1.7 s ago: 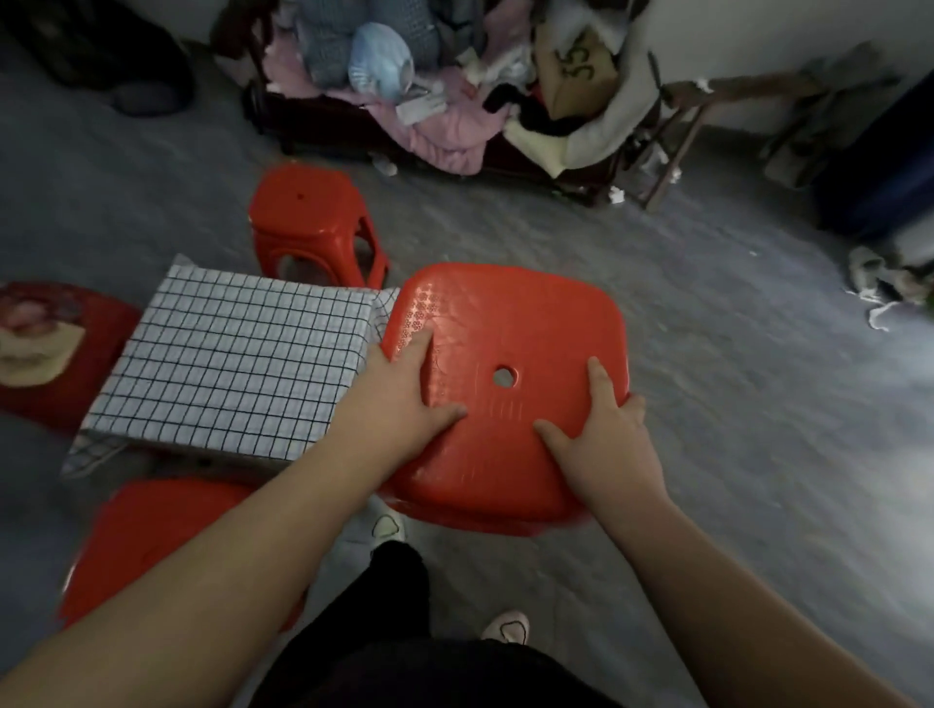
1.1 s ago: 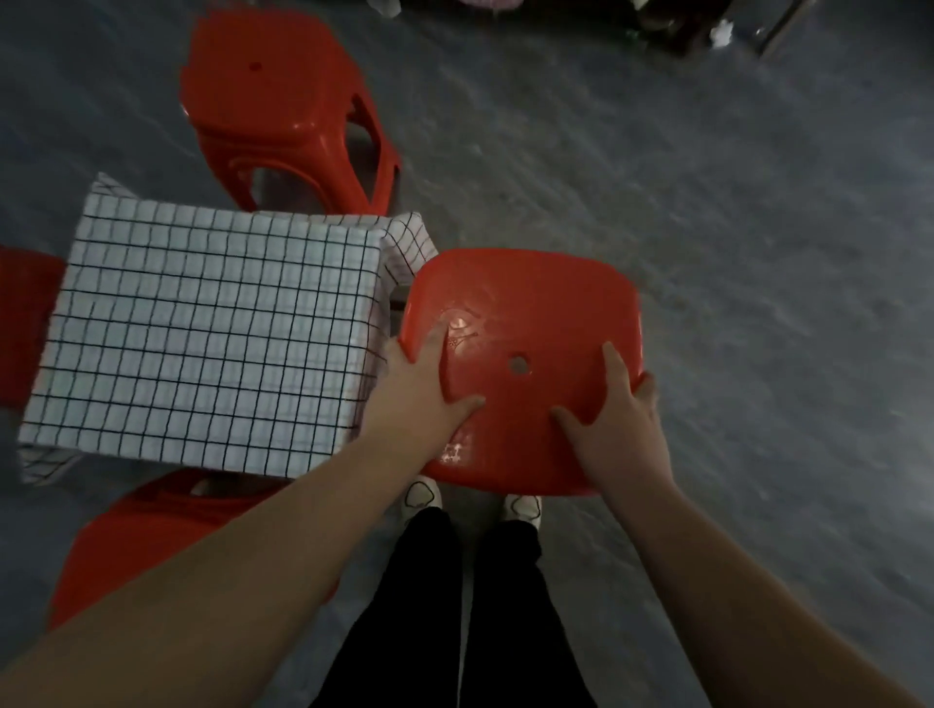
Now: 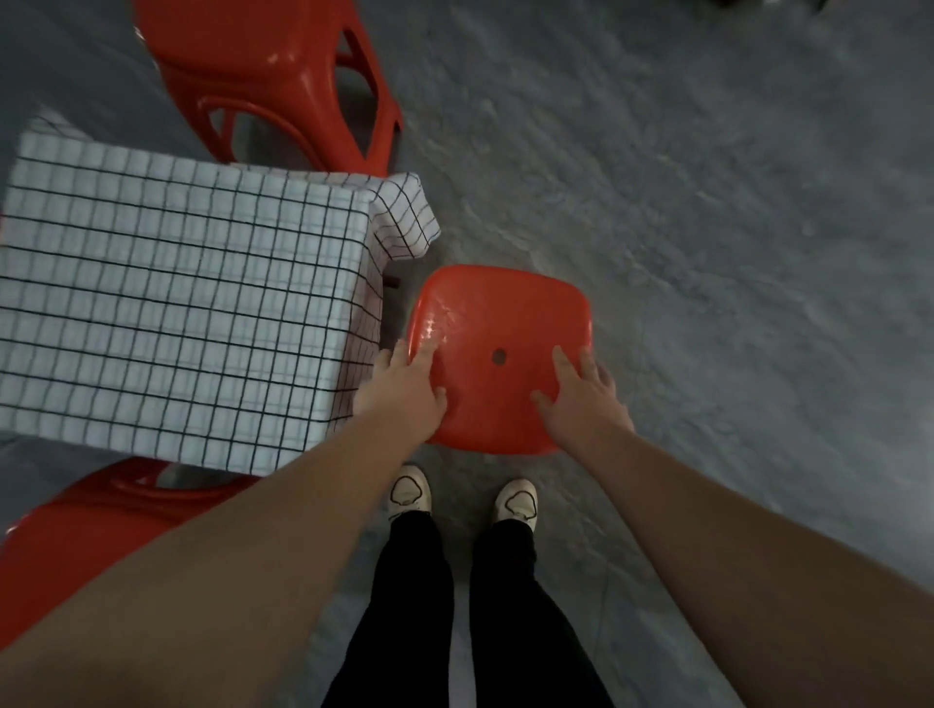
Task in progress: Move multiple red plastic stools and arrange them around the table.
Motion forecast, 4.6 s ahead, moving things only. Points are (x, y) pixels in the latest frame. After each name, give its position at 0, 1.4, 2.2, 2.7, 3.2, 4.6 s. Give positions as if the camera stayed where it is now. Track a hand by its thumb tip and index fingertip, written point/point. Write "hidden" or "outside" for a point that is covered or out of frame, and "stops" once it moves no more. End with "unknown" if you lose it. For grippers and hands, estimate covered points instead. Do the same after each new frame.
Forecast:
plain red plastic stool: (499, 359) (499, 359) (499, 359) (490, 359) (540, 374) (650, 392)
left hand: (442, 383)/(429, 331) (470, 679)/(349, 608) (545, 420)/(480, 430) (550, 400)/(485, 424) (609, 419)/(544, 444) (734, 451)/(671, 464)
right hand: (534, 387)/(561, 342) (604, 524)/(553, 409) (574, 326)/(527, 299) (552, 338)/(503, 296) (612, 356)/(564, 313) (732, 364)/(685, 335)

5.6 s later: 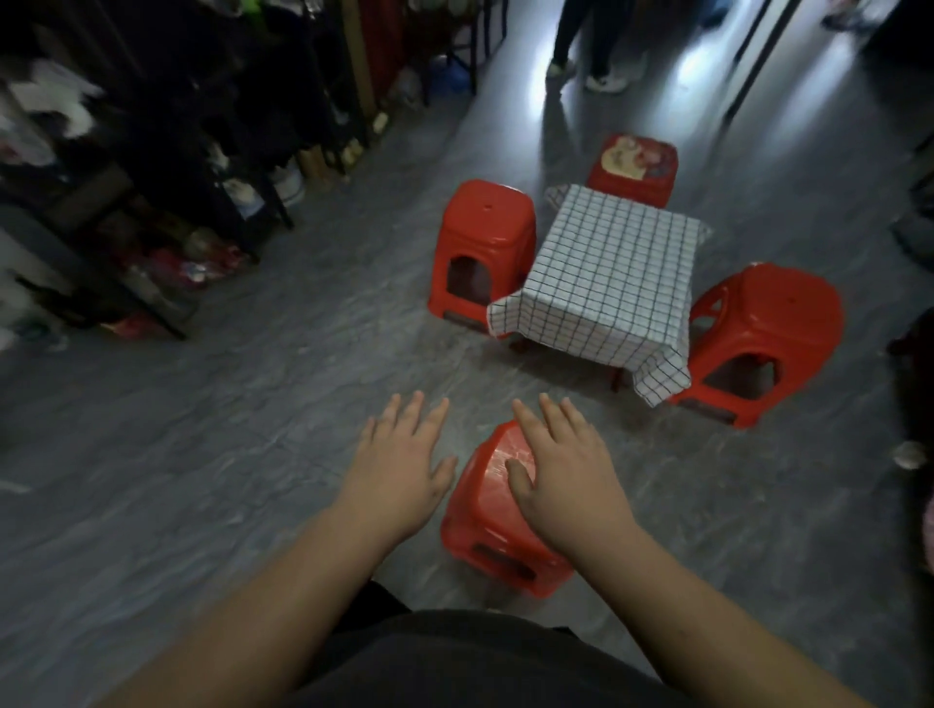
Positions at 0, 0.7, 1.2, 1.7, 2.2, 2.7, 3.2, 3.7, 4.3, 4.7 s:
plain red plastic stool: (482, 248) (482, 248) (482, 248) (482, 248) (482, 248) (482, 248) (482, 248) (482, 248) (491, 264) (465, 266)
left hand: (453, 451)/(440, 389) (145, 226)/(134, 184) (181, 123)/(176, 93) (270, 42)/(268, 21) (347, 5)/outside (432, 17)/(458, 9) (471, 41)/(498, 47) (481, 145)/(502, 151) (473, 196)/(504, 189) (449, 185)/(480, 180)
right hand: (508, 453)/(518, 391) (199, 218)/(215, 174) (239, 132)/(256, 99) (311, 56)/(326, 34) (369, 22)/(395, 10) (427, 38)/(458, 38) (462, 53)/(487, 63) (466, 154)/(482, 167) (465, 213)/(482, 226) (439, 203)/(453, 216)

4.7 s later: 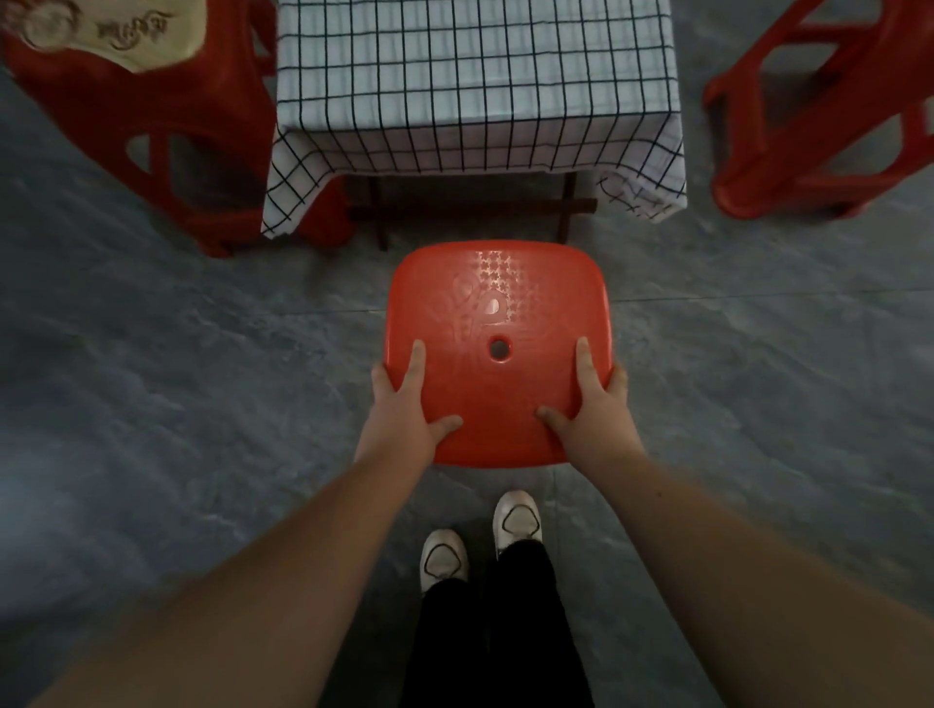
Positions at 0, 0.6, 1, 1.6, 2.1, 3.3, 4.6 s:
plain red plastic stool: (499, 352) (501, 440) (507, 492) (507, 496) (486, 424) stops
left hand: (460, 415)/(414, 335) (462, 529)/(414, 447) (469, 594)/(418, 509) (444, 604)/(417, 512) outside unknown
right hand: (541, 407)/(589, 336) (551, 521)/(597, 446) (560, 587)/(603, 506) (580, 589)/(595, 512) outside unknown

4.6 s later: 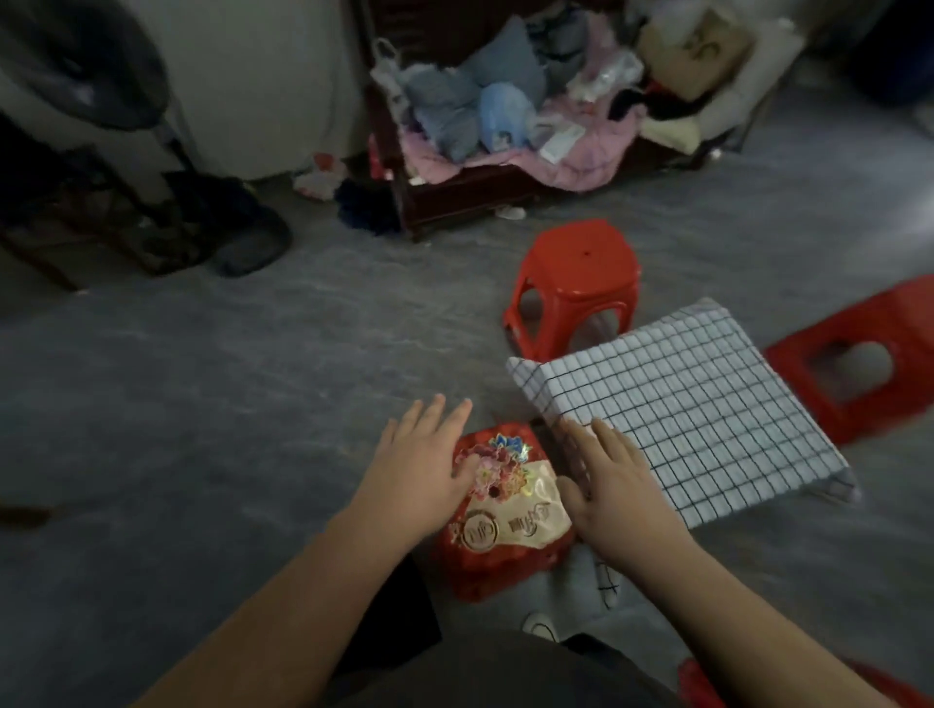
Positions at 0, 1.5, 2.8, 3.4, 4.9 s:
red stool with floral seat: (505, 504) (499, 499) (426, 507) (364, 530) (429, 534)
left hand: (477, 449)/(465, 390) (452, 489)/(484, 443) (373, 492)/(410, 451) (311, 513)/(350, 471) (114, 349)/(156, 304)
right hand: (558, 473)/(575, 412) (465, 521)/(517, 534) (382, 528)/(428, 544) (317, 552)/(361, 571) (84, 425)/(146, 408)

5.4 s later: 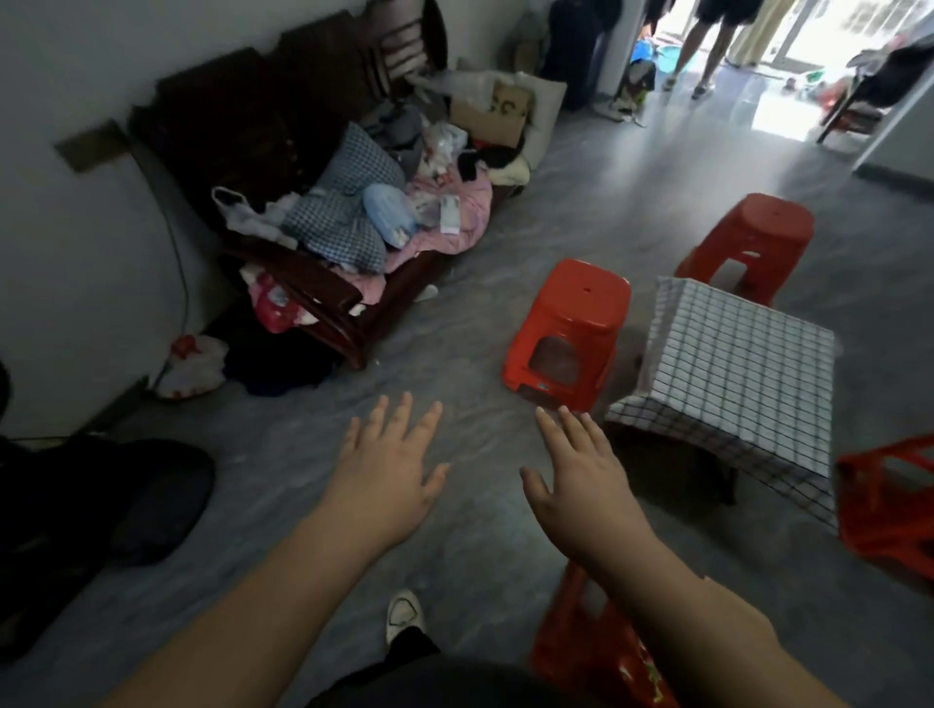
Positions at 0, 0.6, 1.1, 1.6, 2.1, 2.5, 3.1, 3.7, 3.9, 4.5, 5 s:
plain red plastic stool: (572, 328) (572, 328) (572, 328) (572, 328) (572, 328) (572, 328) (572, 328) (572, 328) (576, 327) (551, 313) (530, 303)
left hand: (447, 455)/(433, 390) (356, 297)/(345, 253) (404, 177)/(394, 148) (440, 126)/(441, 103) (535, 114)/(554, 99) (586, 127)/(613, 120) (601, 139)/(627, 147) (573, 258)/(597, 263) (568, 277)/(597, 279) (544, 266)/(574, 267) (524, 256)/(553, 257)
right hand: (522, 463)/(542, 402) (423, 307)/(440, 265) (455, 189)/(465, 162) (473, 129)/(488, 111) (549, 131)/(575, 124) (596, 140)/(626, 145) (585, 149)/(606, 162) (563, 275)/(580, 293) (560, 291)/(581, 311) (537, 277)/(558, 293) (515, 267)/(535, 282)

